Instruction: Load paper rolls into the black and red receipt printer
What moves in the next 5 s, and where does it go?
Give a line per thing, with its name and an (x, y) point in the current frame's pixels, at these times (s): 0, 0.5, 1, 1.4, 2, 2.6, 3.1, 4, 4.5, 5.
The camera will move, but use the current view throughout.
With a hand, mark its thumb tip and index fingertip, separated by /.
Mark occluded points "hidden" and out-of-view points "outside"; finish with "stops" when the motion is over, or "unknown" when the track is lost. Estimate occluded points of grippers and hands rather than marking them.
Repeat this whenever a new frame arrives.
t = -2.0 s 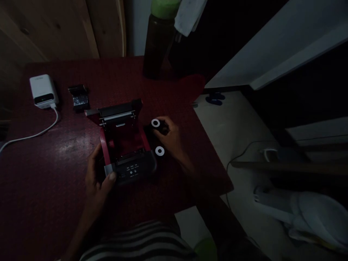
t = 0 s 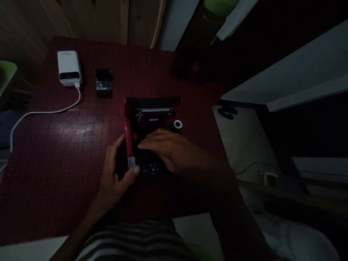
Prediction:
black paper roll with white end: (147, 139) (147, 140) (151, 140) hidden hidden hidden hidden (145, 141) (142, 138) (216, 150)
left hand: (137, 163)/(126, 135) (132, 158)/(126, 136) (115, 91)/(123, 95) (136, 132)/(125, 115) (138, 146)/(128, 126) (135, 157)/(126, 132) (134, 156)/(125, 134) (130, 160)/(125, 135) stops
right hand: (150, 148)/(136, 156) (148, 152)/(143, 158) (158, 148)/(153, 159) (161, 161)/(155, 164) (153, 165)/(154, 161) (177, 161)/(169, 148) (176, 161)/(168, 148) (151, 139)/(140, 140) (145, 141)/(135, 137) (202, 154)/(210, 143)

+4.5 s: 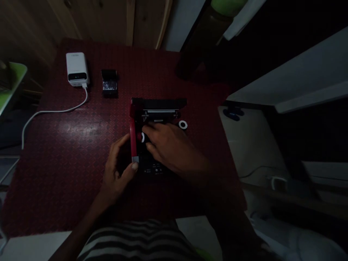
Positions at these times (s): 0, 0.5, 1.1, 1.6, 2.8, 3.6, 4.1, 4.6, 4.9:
black paper roll with white end: (182, 125) (182, 125) (182, 125) (181, 125) (153, 138) (152, 139) (156, 145) hidden hidden
black paper roll with white end: (147, 138) (225, 151) (190, 153) stops
left hand: (138, 159)/(132, 135) (136, 158)/(131, 135) (138, 158)/(132, 134) (136, 158)/(130, 134) (137, 160)/(131, 137) (130, 150)/(127, 131) (135, 114)/(132, 118) (143, 145)/(133, 125) (138, 147)/(131, 129)
right hand: (150, 140)/(140, 136) (208, 155)/(217, 144) (184, 166)/(183, 146) (176, 130)/(177, 119) (152, 137)/(143, 141) (156, 147)/(151, 158) (162, 156)/(149, 158) (162, 160)/(149, 159) (165, 162)/(153, 156)

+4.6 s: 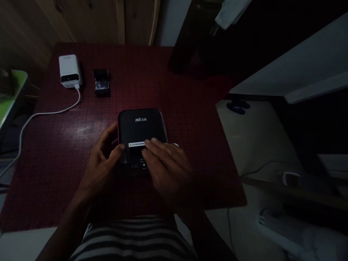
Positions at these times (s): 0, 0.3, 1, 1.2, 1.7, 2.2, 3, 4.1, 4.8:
black paper roll with white end: hidden hidden hidden (143, 140) (140, 134) (142, 133) (208, 108) (173, 117) (173, 117)
black paper roll with white end: (176, 146) (176, 146) (176, 146) (176, 146) (176, 146) (176, 146) (176, 146) (173, 148) (141, 135)
left hand: (128, 141)/(122, 122) (124, 143)/(119, 126) (126, 153)/(120, 132) (126, 152)/(123, 130) (128, 157)/(120, 132) (130, 160)/(120, 133) (129, 159)/(118, 133) (129, 158)/(119, 132) (130, 161)/(120, 133)
right hand: (149, 155)/(137, 154) (151, 157)/(139, 151) (169, 160)/(167, 145) (168, 160)/(170, 144) (145, 135)/(136, 133) (140, 128)/(131, 131) (188, 116)/(197, 103) (173, 154)/(169, 144) (142, 132)/(136, 135)

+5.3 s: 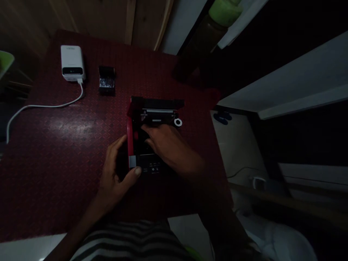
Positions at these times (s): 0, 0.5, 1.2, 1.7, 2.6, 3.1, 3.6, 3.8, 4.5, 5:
black paper roll with white end: (149, 138) (148, 137) hidden hidden hidden hidden (155, 140) (155, 140) (146, 137) (221, 150)
left hand: (138, 165)/(127, 135) (136, 161)/(127, 135) (141, 127)/(136, 119) (141, 144)/(131, 123) (136, 153)/(129, 131) (139, 154)/(129, 132) (137, 153)/(128, 130) (136, 155)/(129, 131) stops
right hand: (150, 136)/(138, 138) (150, 145)/(145, 153) (164, 155)/(154, 161) (159, 160)/(154, 165) (170, 168)/(167, 150) (167, 171)/(170, 149) (170, 170)/(172, 149) (179, 150)/(172, 139) (148, 141)/(140, 136) (203, 154)/(211, 143)

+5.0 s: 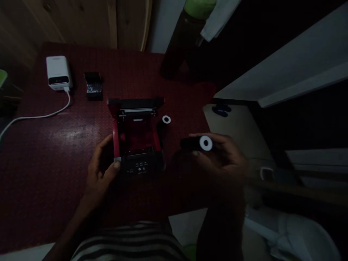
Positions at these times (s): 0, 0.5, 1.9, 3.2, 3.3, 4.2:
black paper roll with white end: (165, 121) (165, 121) (184, 112) (132, 139) (134, 139) hidden
black paper roll with white end: (202, 144) (166, 151) stops
left hand: (119, 157)/(114, 135) (119, 156)/(114, 134) (121, 156)/(115, 136) (120, 159)/(114, 137) (117, 156)/(113, 136) (124, 147)/(115, 128)
right hand: (188, 149)/(194, 138) (165, 158)/(163, 147) (177, 120)/(178, 110) (142, 152)/(129, 160) (142, 153)/(135, 163) (147, 159)/(135, 160)

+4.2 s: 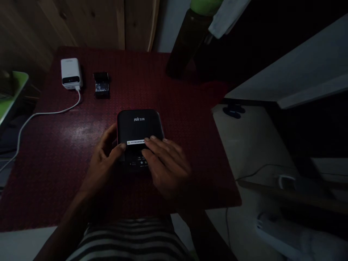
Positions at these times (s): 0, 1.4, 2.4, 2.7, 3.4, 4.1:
black paper roll with white end: hidden hidden (143, 134) (143, 134) (194, 118) (168, 121)
left hand: (128, 140)/(120, 123) (126, 148)/(122, 131) (127, 156)/(119, 130) (128, 156)/(119, 131) (127, 155)/(119, 131) (124, 154)/(118, 130)
right hand: (149, 153)/(138, 153) (160, 156)/(165, 141) (139, 127)/(132, 128) (139, 130)/(134, 131) (180, 126)/(186, 116) (163, 125)/(166, 116)

